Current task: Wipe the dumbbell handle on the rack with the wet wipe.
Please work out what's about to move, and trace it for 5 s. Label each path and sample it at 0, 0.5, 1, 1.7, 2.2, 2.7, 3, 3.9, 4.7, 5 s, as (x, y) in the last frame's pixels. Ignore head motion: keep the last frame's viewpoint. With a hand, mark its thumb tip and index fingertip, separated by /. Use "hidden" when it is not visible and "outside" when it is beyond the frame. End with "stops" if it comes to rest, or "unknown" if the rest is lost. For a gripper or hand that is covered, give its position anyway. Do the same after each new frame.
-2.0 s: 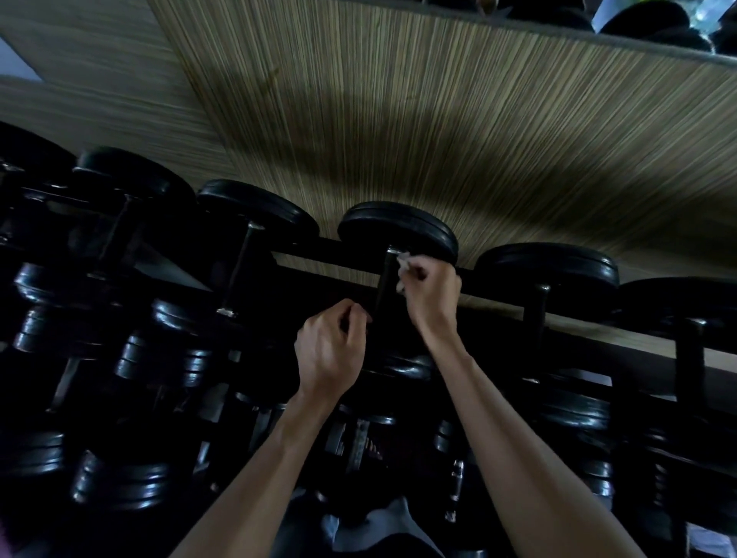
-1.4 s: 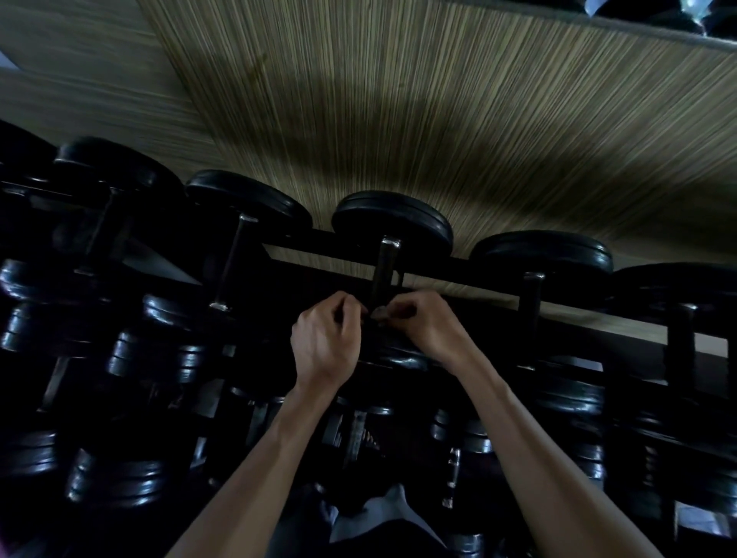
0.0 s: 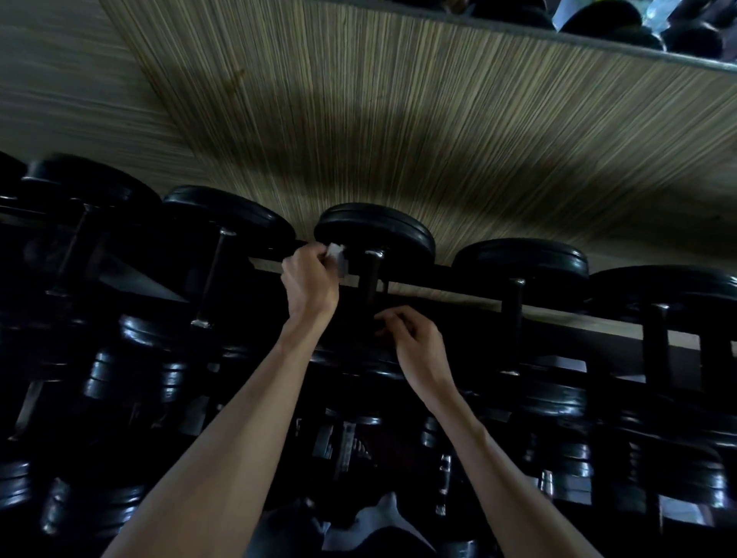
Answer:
white wet wipe: (336, 258) (354, 282) (348, 322) (247, 297) (232, 267) (232, 246) (230, 293) (236, 287) (209, 292) (204, 275)
left hand: (334, 251)/(339, 264) (355, 286)/(352, 297) (355, 315)/(350, 320) (216, 303)/(223, 295) (164, 291)/(185, 304) (159, 292)/(176, 307) (152, 294)/(175, 314) stops
right hand: (392, 315)/(375, 319) (392, 317)/(371, 322) (392, 318)/(372, 321) (258, 298)/(262, 299) (243, 265)/(233, 282) (242, 242)/(234, 264) (229, 290)/(227, 303) (233, 289)/(232, 298) (210, 278)/(212, 301) (200, 269)/(205, 283)

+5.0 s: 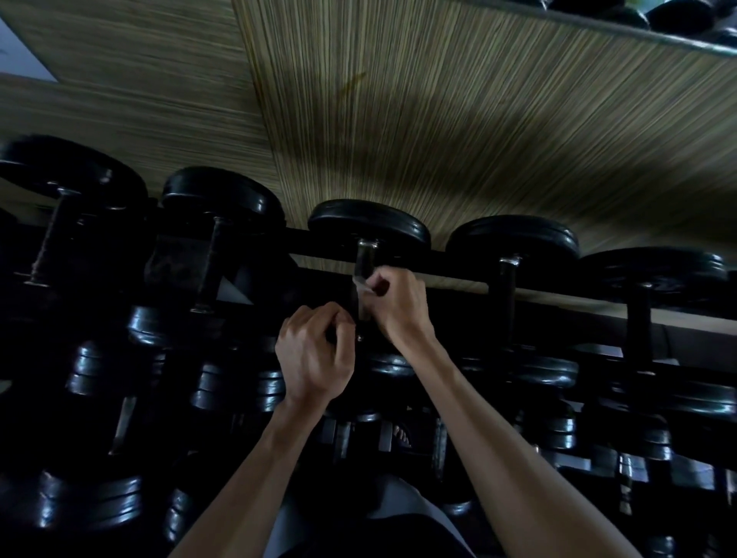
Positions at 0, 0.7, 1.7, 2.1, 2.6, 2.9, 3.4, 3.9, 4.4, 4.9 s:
white wet wipe: (363, 290) (367, 260) (381, 271) (366, 297) (337, 267) (350, 252) (349, 279) (354, 267) (351, 267) (342, 305)
left hand: (338, 315)/(350, 329) (339, 316)/(351, 331) (337, 314)/(350, 329) (374, 299)/(367, 275) (328, 255)/(336, 259) (352, 256)/(362, 269) (349, 282)/(356, 299) (354, 267)/(359, 282) (352, 269)/(365, 274) (348, 293)/(345, 319)
right hand: (358, 284)/(365, 298) (372, 254)/(372, 268) (375, 263)/(379, 269) (374, 295)/(374, 288) (386, 293)/(375, 297) (385, 298)/(372, 305) (389, 304)/(376, 311) stops

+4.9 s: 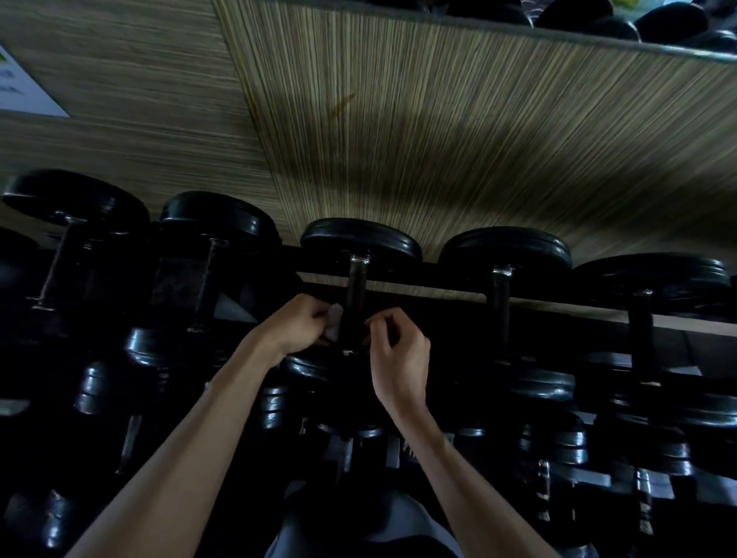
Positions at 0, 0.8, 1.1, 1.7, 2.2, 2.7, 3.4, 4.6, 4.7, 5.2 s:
white wet wipe: (334, 321) (335, 322) (337, 299) (341, 279) (347, 289) (339, 330) (205, 323) (230, 270) (235, 266) (231, 261)
left hand: (340, 309)/(337, 334) (336, 313)/(337, 336) (340, 299)/(348, 317) (345, 278)/(355, 297) (349, 286)/(346, 305) (338, 331)/(341, 328) (174, 329)/(186, 319) (176, 314)/(189, 313) (176, 315)/(188, 315) (178, 315)/(189, 319)
right hand: (381, 320)/(367, 329) (379, 320)/(365, 329) (379, 320)/(366, 329) (380, 320)/(366, 329) (375, 321)/(363, 332) (347, 331)/(350, 299) (208, 315)/(202, 343) (231, 272)/(217, 275) (233, 269)/(226, 277) (228, 270)/(209, 270)

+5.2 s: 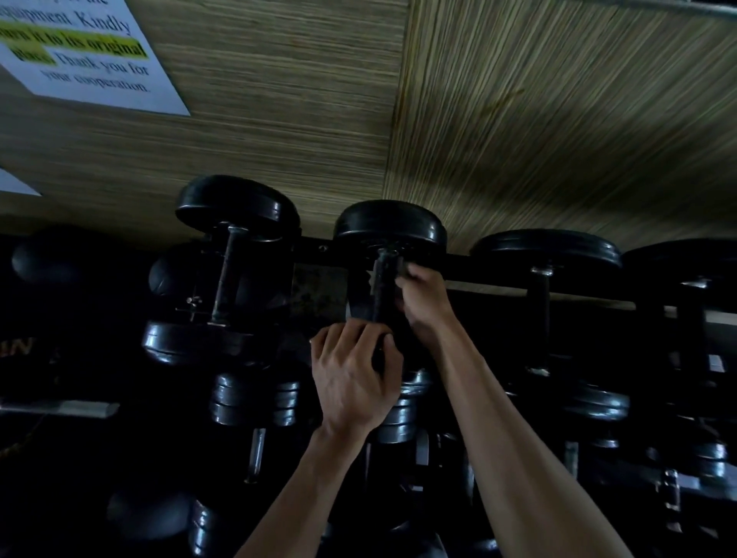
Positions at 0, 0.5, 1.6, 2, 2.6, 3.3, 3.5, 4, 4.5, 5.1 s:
white wet wipe: (398, 272) (403, 289) (399, 316) (398, 314) (403, 276) (394, 317) (399, 299) (370, 267) (368, 283) (370, 294)
left hand: (387, 336)/(387, 339) (386, 336)/(388, 339) (381, 342)/(376, 345) (381, 341)/(375, 349) (380, 343)/(375, 349) (384, 324)/(378, 295) (392, 307)/(390, 301) (379, 267)/(377, 286) (378, 279)/(378, 300) (371, 295)/(373, 318)
right hand: (393, 282)/(378, 282) (392, 300)/(387, 301) (391, 330)/(387, 329) (393, 329)/(389, 324) (408, 289)/(413, 299) (400, 321)/(391, 312) (408, 309)/(406, 298) (409, 321)/(393, 318) (411, 324)/(394, 325) (411, 340)/(394, 350)

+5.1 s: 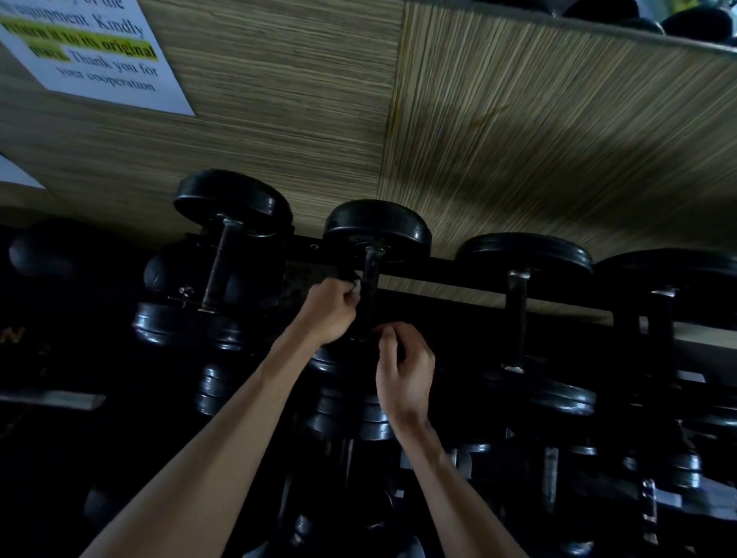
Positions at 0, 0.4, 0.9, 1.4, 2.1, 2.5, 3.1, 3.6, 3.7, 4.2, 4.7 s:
white wet wipe: (356, 289) (353, 304) (352, 303) (354, 307) (386, 267) (360, 284) (359, 316) (371, 264) (365, 284) (359, 317) (355, 320)
left hand: (357, 290)/(357, 312) (356, 302)/(354, 322) (358, 301)/(352, 321) (358, 301)/(347, 327) (330, 310)/(345, 314) (317, 311)/(344, 315) (315, 314)/(343, 320) (320, 316)/(343, 323) (320, 317)/(343, 323) (319, 318)/(342, 324) (288, 326)/(295, 318)
right hand: (391, 331)/(375, 341) (396, 331)/(377, 337) (397, 332)/(376, 337) (396, 331)/(376, 334) (392, 272)/(389, 255) (381, 299)/(355, 278) (385, 343)/(357, 330) (383, 288)/(364, 268) (377, 312)/(358, 291) (389, 335)/(356, 327) (365, 326)/(349, 318)

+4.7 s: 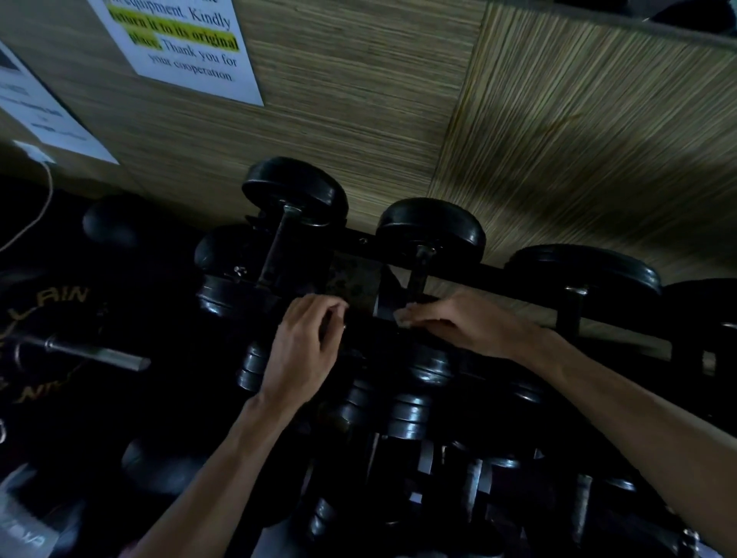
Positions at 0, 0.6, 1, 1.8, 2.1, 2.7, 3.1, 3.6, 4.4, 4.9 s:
white wet wipe: (403, 315) (299, 251) (299, 237) (298, 247) (294, 250) (283, 261) (275, 269) (276, 280) (250, 238) (272, 231)
left hand: (339, 313)/(345, 307) (241, 263)/(253, 260) (229, 262)/(247, 267) (228, 263)/(247, 269) (227, 263)/(247, 271) (226, 265)/(246, 272) (226, 262)/(247, 272) (226, 262)/(246, 270) (247, 234)/(247, 233) (272, 227)/(281, 232)
right hand: (413, 322)/(396, 313) (300, 242)/(294, 246) (297, 233)/(284, 238) (300, 233)/(289, 235) (296, 236)/(283, 241) (287, 248)/(272, 260) (276, 258)/(272, 267) (280, 267)/(273, 280) (277, 258)/(284, 242) (279, 269)/(268, 274)

